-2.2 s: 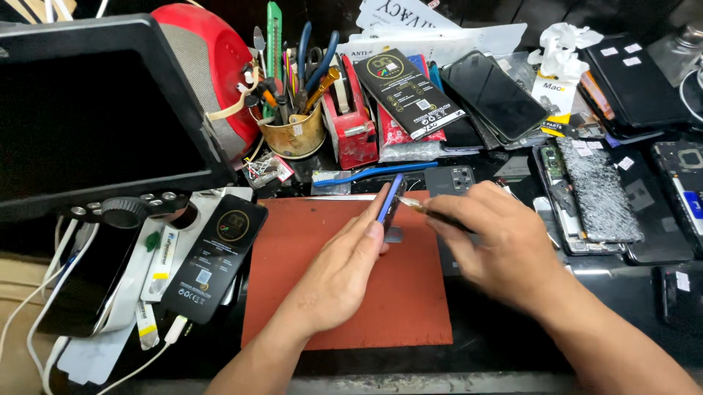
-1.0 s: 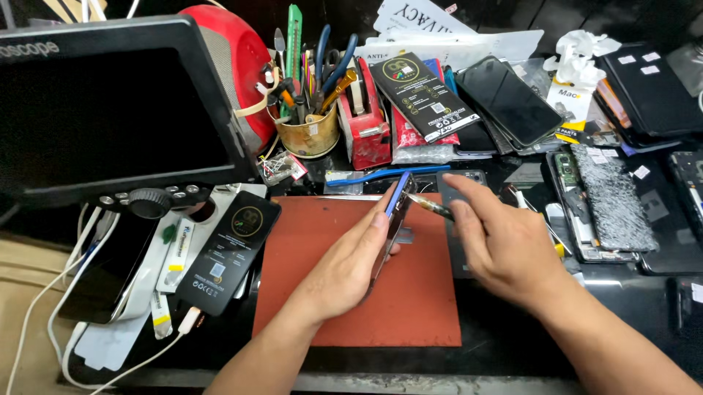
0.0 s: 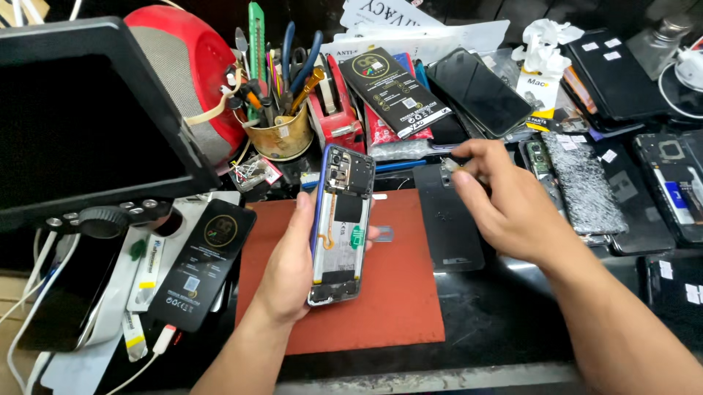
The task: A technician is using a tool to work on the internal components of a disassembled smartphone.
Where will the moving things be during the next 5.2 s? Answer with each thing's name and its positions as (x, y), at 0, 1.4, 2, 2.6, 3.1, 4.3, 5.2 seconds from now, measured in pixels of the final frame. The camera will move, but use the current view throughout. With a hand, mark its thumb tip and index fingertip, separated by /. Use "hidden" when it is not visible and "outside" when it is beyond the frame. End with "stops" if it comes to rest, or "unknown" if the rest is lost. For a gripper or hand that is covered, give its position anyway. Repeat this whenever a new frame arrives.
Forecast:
opened blue smartphone: (342, 225) (322, 217) (302, 214) (324, 233) (371, 275) (377, 283) (341, 234)
small dark-handled brush: (451, 169) (530, 150) (498, 184) stops
metal tweezers: (378, 196) (378, 196) (356, 203) (380, 176) (431, 207) (419, 215) (462, 203)
left hand: (305, 196)/(366, 194) (276, 192)/(330, 172) (254, 186)/(316, 171) (319, 230)/(331, 181) (369, 270)/(394, 237) (378, 277)/(403, 244) (317, 206)/(351, 190)
right hand: (463, 178)/(461, 157) (522, 156)/(523, 139) (382, 201)/(382, 184) (410, 197)/(403, 181) (463, 217)/(446, 205) (450, 229)/(430, 217) (488, 217)/(472, 200)

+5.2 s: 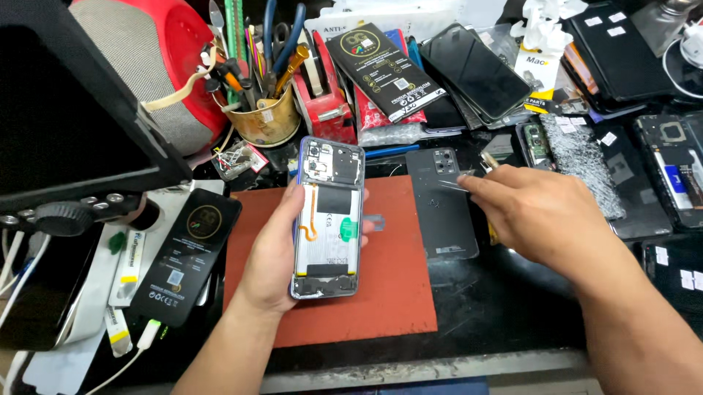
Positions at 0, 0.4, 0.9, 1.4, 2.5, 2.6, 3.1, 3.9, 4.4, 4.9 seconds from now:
opened blue smartphone: (328, 218) (307, 206) (303, 204) (301, 199) (306, 199) (305, 199) (288, 196) (272, 198) (271, 193) (272, 190)
metal tweezers: (455, 184) (467, 174) (474, 168) (458, 158) (458, 158) (458, 158) (458, 158) hidden hidden hidden
small strip of tape: hidden hidden hidden hidden hidden hidden hidden hidden (301, 95) (323, 107)
left hand: (302, 189)/(338, 172) (263, 177)/(320, 160) (259, 175)/(316, 159) (237, 176)/(313, 150) (263, 187)/(317, 153) (262, 193)/(307, 148) (249, 192)/(280, 146) (233, 185)/(246, 160) (227, 182)/(244, 154) (229, 180)/(255, 148)
right hand: (482, 199)/(465, 182) (482, 191)/(475, 173) (480, 195)/(491, 188) (436, 200)/(451, 202) (435, 203)/(444, 191) (434, 204)/(444, 191) (404, 202)/(403, 194) (308, 99)/(323, 101) (304, 97)/(319, 105) (336, 115)/(343, 119)

